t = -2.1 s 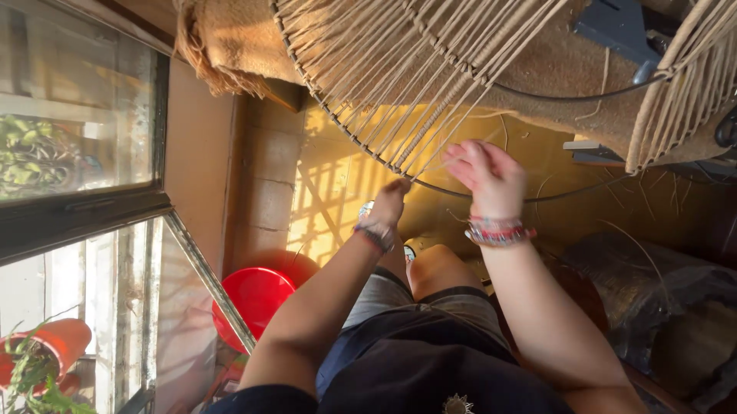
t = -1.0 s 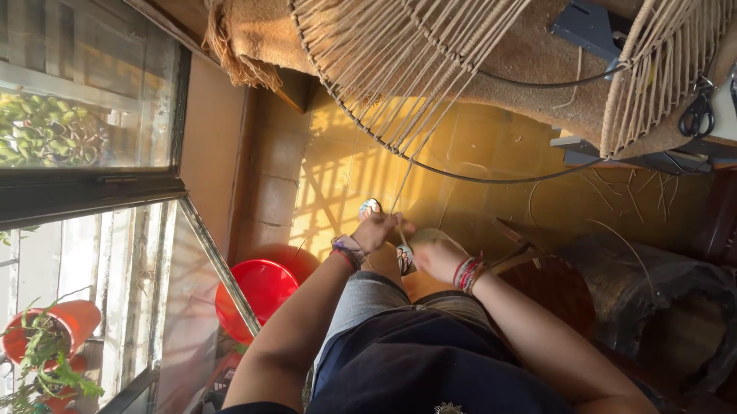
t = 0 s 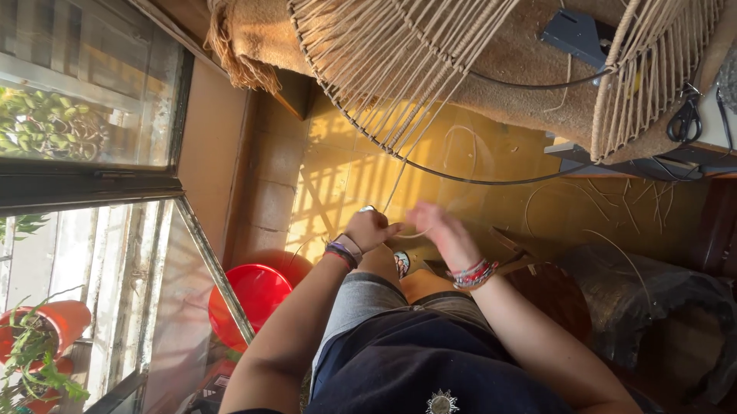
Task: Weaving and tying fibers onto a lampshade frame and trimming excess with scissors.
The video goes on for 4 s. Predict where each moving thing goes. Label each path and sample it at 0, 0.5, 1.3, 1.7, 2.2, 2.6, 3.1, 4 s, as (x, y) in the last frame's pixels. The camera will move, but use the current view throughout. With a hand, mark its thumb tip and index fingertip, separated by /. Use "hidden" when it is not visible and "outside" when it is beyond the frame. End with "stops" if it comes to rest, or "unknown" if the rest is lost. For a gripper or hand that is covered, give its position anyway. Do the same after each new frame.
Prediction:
long tan fiber weaving cord: (403, 235) (405, 238) (412, 160) (462, 116) (477, 69) (473, 159) (453, 187) (427, 185)
left hand: (401, 226)/(388, 236) (391, 211)/(395, 225) (411, 138)/(406, 145) (441, 148)/(434, 143) (480, 49)/(482, 47) (445, 182)/(438, 190) (430, 182)/(421, 186) (421, 185)/(419, 187)
right hand: (423, 219)/(412, 213) (428, 207)/(419, 189) (418, 151)/(417, 158) (486, 59)/(478, 70) (502, 56)/(492, 56) (558, 73)/(516, 68) (447, 204)/(439, 201) (450, 204)/(440, 202)

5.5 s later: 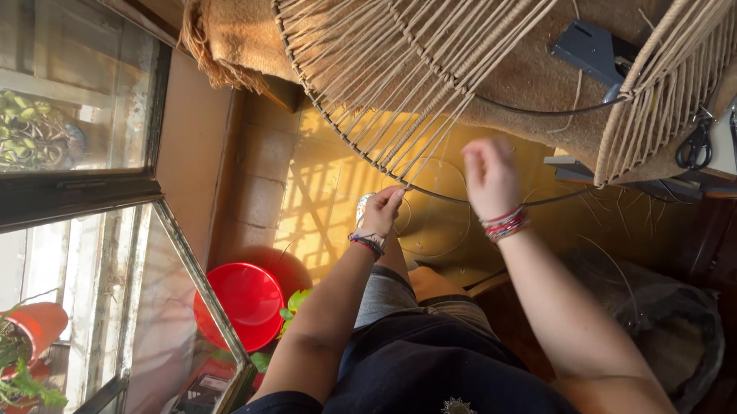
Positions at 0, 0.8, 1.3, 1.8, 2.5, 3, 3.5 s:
long tan fiber weaving cord: (435, 163) (410, 280) (410, 243) (422, 250) (417, 243) (427, 192) (445, 142)
left hand: (404, 190)/(409, 191) (395, 210)/(410, 204) (413, 235)/(390, 238) (410, 233)/(398, 236) (408, 234)/(399, 241) (406, 176)/(404, 179) (436, 188)/(431, 188)
right hand: (472, 146)/(469, 151) (435, 264)/(421, 271) (440, 227)/(426, 223) (444, 234)/(428, 228) (428, 251)/(420, 230) (455, 203)/(447, 196) (463, 107)/(460, 114)

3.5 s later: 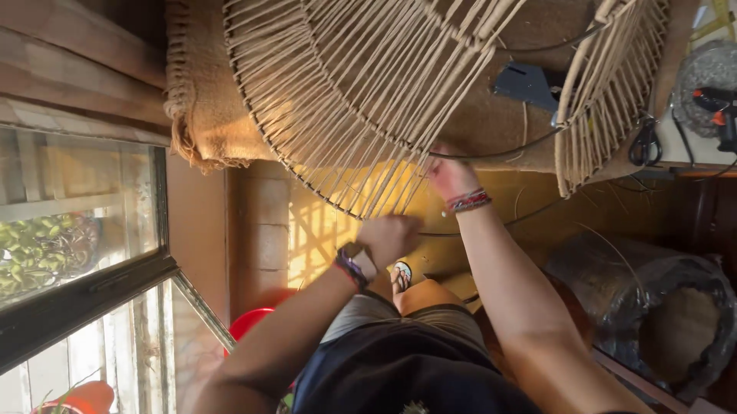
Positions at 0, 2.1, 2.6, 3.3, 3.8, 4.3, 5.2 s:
long tan fiber weaving cord: (417, 190) (443, 239) (453, 241) (432, 180) (462, 157) (505, 49) (511, 147)
left hand: (416, 233)/(412, 235) (429, 237)/(415, 215) (432, 230)/(419, 217) (409, 237)/(420, 205) (457, 197)/(444, 174) (524, 37)/(519, 26) (490, 175)/(480, 191)
right hand: (427, 154)/(426, 161) (490, 208)/(465, 193) (491, 210)/(466, 200) (471, 145)/(459, 152) (443, 130)/(452, 135) (461, 22)/(460, 15) (563, 53)/(525, 82)

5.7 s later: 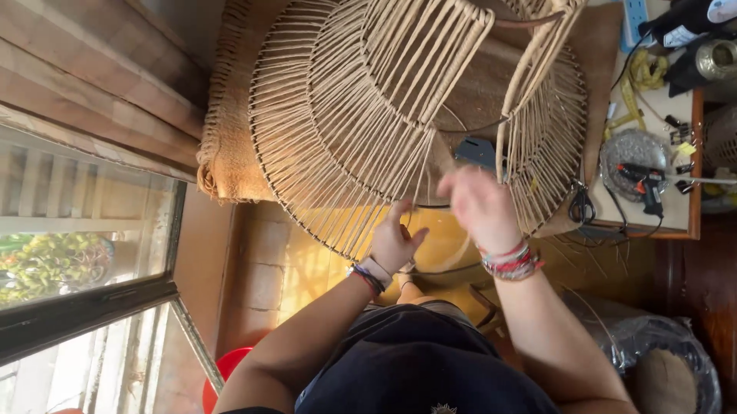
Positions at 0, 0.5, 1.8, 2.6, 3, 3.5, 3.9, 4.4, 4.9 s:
long tan fiber weaving cord: (458, 251) (448, 252) (449, 135) (511, 27) (517, 155) (443, 189) (475, 167) (498, 127) (476, 94)
left hand: (428, 228)/(412, 202) (412, 236)/(401, 216) (455, 154)/(450, 163) outside/(510, 9) (498, 151)/(491, 151) (445, 151)/(461, 141) (457, 161)/(450, 135) (450, 153)/(458, 105) (453, 163)/(456, 113)
right hand: (464, 182)/(436, 186) (474, 214)/(452, 202) (450, 93)/(449, 99) (512, 36)/(490, 48) (526, 25)/(502, 51) (448, 223)/(454, 228) (524, 159)/(494, 152) (542, 108)/(514, 95) (483, 144)/(485, 148)

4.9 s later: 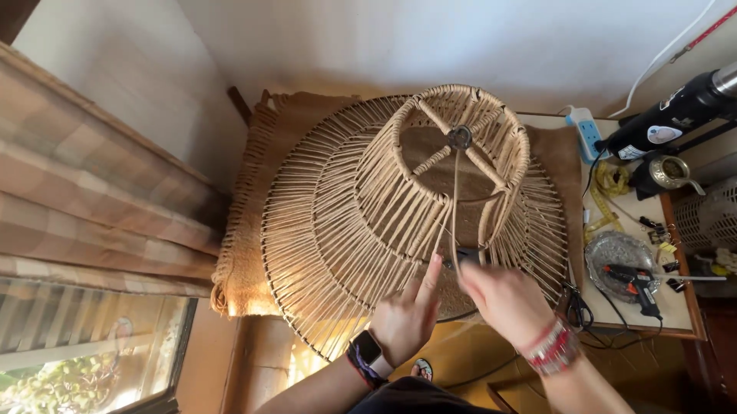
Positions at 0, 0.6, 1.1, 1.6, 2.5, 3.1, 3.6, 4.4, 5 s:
long tan fiber weaving cord: (455, 236) (475, 205) (511, 281) (450, 339) (447, 286) (430, 283) (439, 259) outside (413, 340)
left hand: (441, 297)/(437, 258) (498, 238)/(497, 235) (441, 283)/(473, 256) (443, 291)/(458, 316) (444, 278)/(458, 305) (422, 277)/(437, 297) (447, 247)/(447, 251) (418, 315)/(428, 325) (408, 328)/(409, 330)
right hand: (465, 280)/(469, 282) (472, 210)/(460, 220) (477, 343)/(464, 350) (469, 358)/(461, 354) (470, 281)/(455, 248) (440, 278)/(443, 258) (438, 257)/(438, 259) (486, 359)/(484, 372) (444, 366)/(439, 366)

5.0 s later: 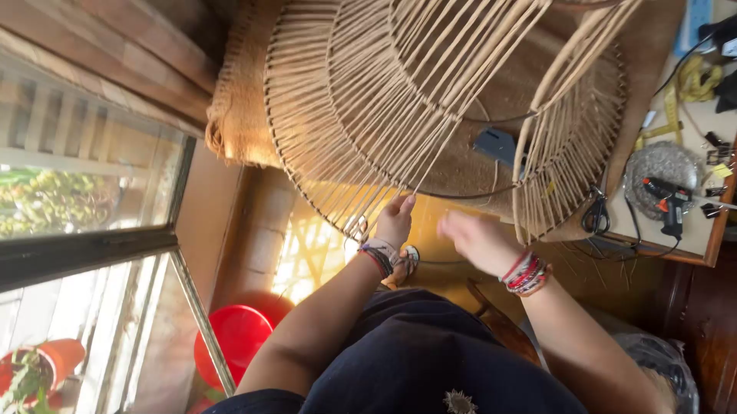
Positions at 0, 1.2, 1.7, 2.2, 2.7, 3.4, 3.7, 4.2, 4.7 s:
long tan fiber weaving cord: (420, 207) (430, 192) (433, 304) (442, 344) (457, 276) (395, 303) (384, 274) (405, 229) (430, 179)
left hand: (415, 198)/(414, 202) (427, 203)/(430, 198) (381, 245)/(379, 249) (378, 250)/(383, 250) (381, 251)/(383, 251) (375, 259)/(387, 254) (378, 249)/(380, 252) (400, 269)/(396, 274) (414, 189)/(417, 187)
right hand: (452, 230)/(446, 230) (445, 162)/(440, 165) (502, 264)/(483, 262) (447, 299)/(468, 285) (404, 252)/(404, 251) (380, 313)/(373, 320) (408, 265)/(399, 261) (415, 188)/(419, 193) (437, 168)/(430, 174)

